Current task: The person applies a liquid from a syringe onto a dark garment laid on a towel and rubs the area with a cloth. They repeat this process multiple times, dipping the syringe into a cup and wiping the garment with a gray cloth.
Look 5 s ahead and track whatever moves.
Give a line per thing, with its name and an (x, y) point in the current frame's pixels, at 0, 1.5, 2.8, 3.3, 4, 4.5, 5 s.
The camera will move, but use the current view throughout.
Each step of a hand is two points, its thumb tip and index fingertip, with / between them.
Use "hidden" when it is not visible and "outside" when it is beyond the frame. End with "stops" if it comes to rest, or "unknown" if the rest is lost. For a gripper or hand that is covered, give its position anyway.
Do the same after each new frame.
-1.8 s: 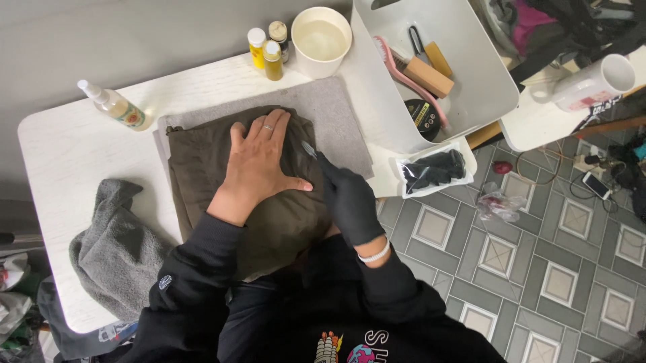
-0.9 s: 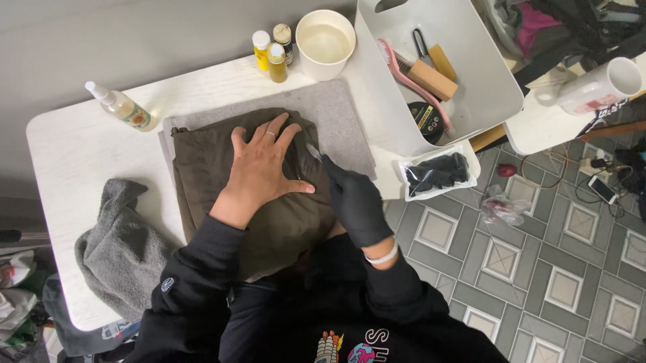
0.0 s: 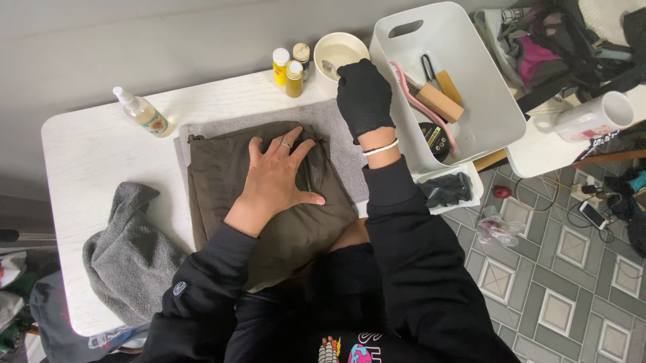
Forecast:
clear toothbrush: (336, 72) (328, 168) (327, 167) (329, 164) (340, 191) (341, 188) (337, 193)
right hand: (346, 78)/(341, 76) (340, 198)/(336, 170) (335, 194)/(331, 167) (340, 192)/(336, 166) (354, 219)/(347, 193) (354, 218)/(347, 192) (350, 218)/(341, 194)

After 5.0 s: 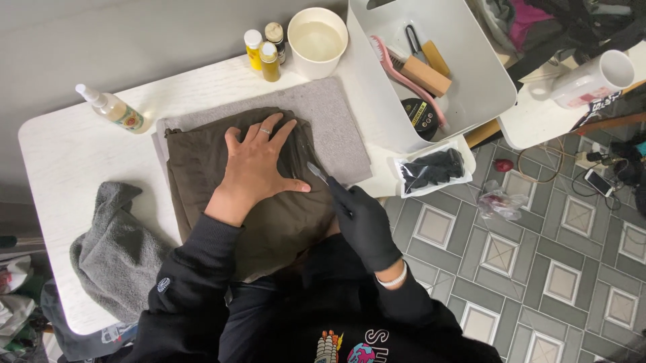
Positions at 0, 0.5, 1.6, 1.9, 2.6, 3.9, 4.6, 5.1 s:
clear toothbrush: (323, 177) (319, 181) (325, 175) (338, 163) (339, 164) (331, 169) stops
gray fluffy cloth: (115, 254) (115, 254) (115, 254) (115, 254) (234, 218) (238, 200) (224, 224) (123, 266)
left hand: (307, 191)/(292, 123) (308, 191)/(293, 124) (309, 187)/(291, 121) (263, 185)/(243, 133) (246, 174)/(237, 148) (234, 139)/(230, 124) (246, 175)/(241, 159) (110, 221)/(87, 208)
right hand: (339, 203)/(328, 179) (336, 207)/(323, 180) (341, 199)/(332, 179) (327, 182)/(342, 157) (329, 185)/(342, 160) (327, 185)/(340, 161) (325, 183)/(342, 159) (327, 187)/(339, 165)

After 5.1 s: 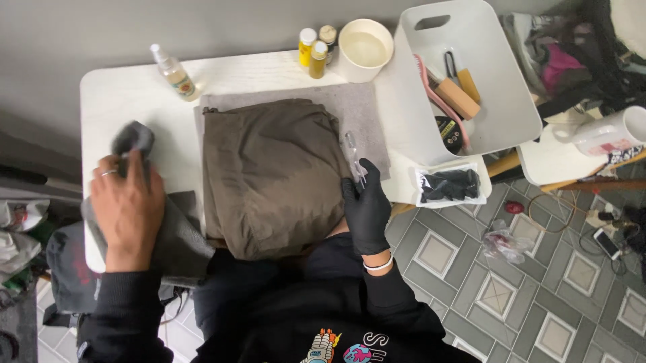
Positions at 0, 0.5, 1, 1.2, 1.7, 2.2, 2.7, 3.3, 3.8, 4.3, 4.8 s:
clear toothbrush: (356, 161) (355, 163) (358, 170) (353, 166) (341, 144) (341, 146) (372, 54) (373, 52) (369, 50) (364, 52) (371, 40)
gray fluffy cloth: (151, 212) (135, 216) stops
left hand: (149, 168)/(133, 152) (237, 208)/(210, 200) (216, 202)/(211, 202) (216, 197)/(203, 192) (274, 207)/(234, 172) (258, 206)/(211, 161) (243, 197)/(222, 162) (227, 190)/(203, 161) (227, 189)/(219, 168) (224, 189)/(216, 168) (221, 191)/(208, 169)
right hand: (348, 180)/(363, 162) (360, 174)/(359, 160) (346, 176)/(357, 164) (340, 178)/(354, 164) (344, 166)/(340, 152) (345, 163)/(339, 149) (380, 67)/(379, 58) (376, 58)/(377, 53) (377, 55)/(377, 48) (373, 59)/(371, 54) (389, 50)/(386, 48)

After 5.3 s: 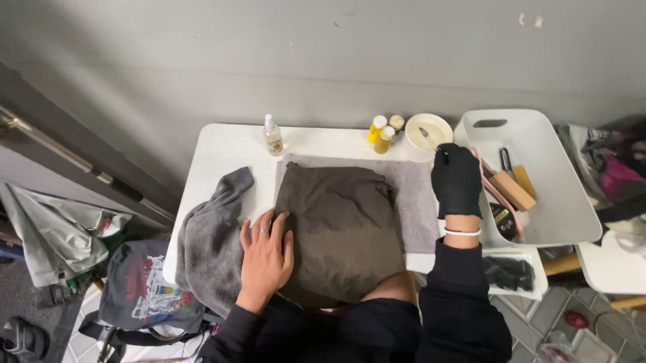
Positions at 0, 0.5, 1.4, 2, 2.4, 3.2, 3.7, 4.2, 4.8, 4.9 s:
clear toothbrush: (432, 142) (426, 145) (427, 140) (337, 232) (317, 242) (317, 253) (321, 243) (324, 252) (329, 242) (327, 256)
left hand: (291, 233)/(288, 214) (290, 234)/(287, 214) (290, 233)/(279, 210) (283, 236)/(294, 220) (279, 235)/(283, 216) stops
right hand: (442, 150)/(440, 147) (438, 157)/(435, 153) (437, 143)/(435, 141) (356, 239)/(344, 229) (337, 249)/(324, 239) (332, 255)/(325, 249) (336, 247)/(328, 242) (339, 259)/(331, 251) (343, 246)/(333, 240) (342, 259)/(333, 253)

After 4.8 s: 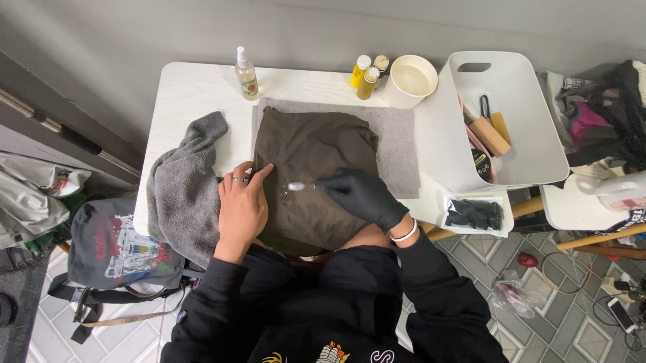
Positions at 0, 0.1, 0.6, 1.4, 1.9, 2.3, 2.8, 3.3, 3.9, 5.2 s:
clear toothbrush: (311, 187) (309, 201) (315, 183) (321, 197) (326, 179) (326, 184) (317, 192) (308, 199) (298, 198) (320, 187)
right hand: (325, 190)/(314, 184) (324, 203)/(315, 198) (328, 184)/(320, 179) (334, 198)/(327, 192) (337, 177)/(330, 173) (340, 188)/(331, 181) (329, 194)/(321, 189) (322, 200)/(314, 196) (308, 195)/(302, 189) (334, 189)/(326, 184)

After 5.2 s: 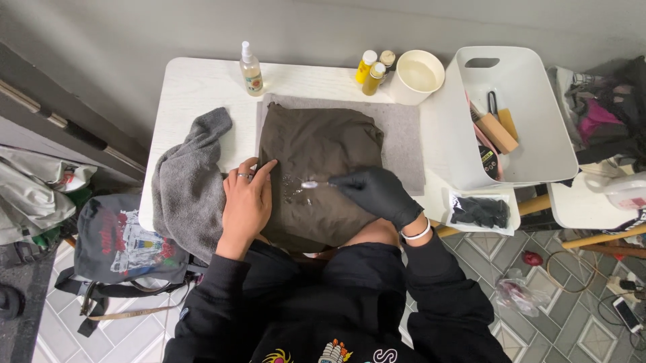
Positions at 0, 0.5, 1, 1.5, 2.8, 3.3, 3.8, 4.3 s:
clear toothbrush: (324, 184) (325, 196) (319, 197) (324, 184) (327, 185) (327, 187) (327, 197) (330, 184)
right hand: (339, 186)/(330, 181) (336, 196)/(328, 191) (330, 198)/(322, 192) (338, 185)/(330, 179) (344, 189)/(333, 182) (337, 189)/(330, 184) (341, 198)/(332, 192) (344, 188)/(336, 182)

